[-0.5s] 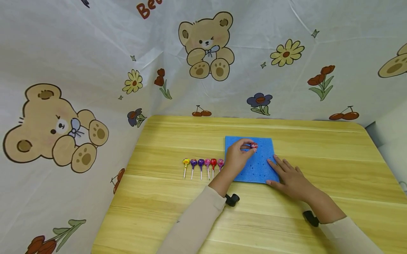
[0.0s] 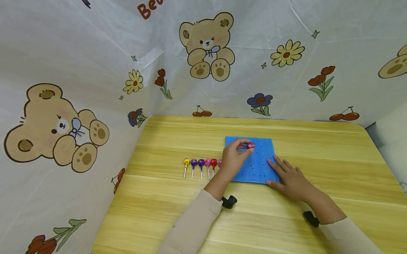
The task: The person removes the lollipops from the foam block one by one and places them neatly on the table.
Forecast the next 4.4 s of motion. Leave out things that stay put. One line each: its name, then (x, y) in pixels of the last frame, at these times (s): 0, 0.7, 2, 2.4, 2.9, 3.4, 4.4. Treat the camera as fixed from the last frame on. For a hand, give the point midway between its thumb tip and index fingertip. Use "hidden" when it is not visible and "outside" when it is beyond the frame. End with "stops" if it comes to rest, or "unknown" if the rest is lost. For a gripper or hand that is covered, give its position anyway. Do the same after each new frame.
purple lollipop: (250, 145) (239, 147) (215, 150) (207, 152) (197, 152) (186, 150) (179, 159)
left hand: (255, 146) (245, 146) (220, 150) (213, 150) (202, 150) (192, 149) (184, 159)

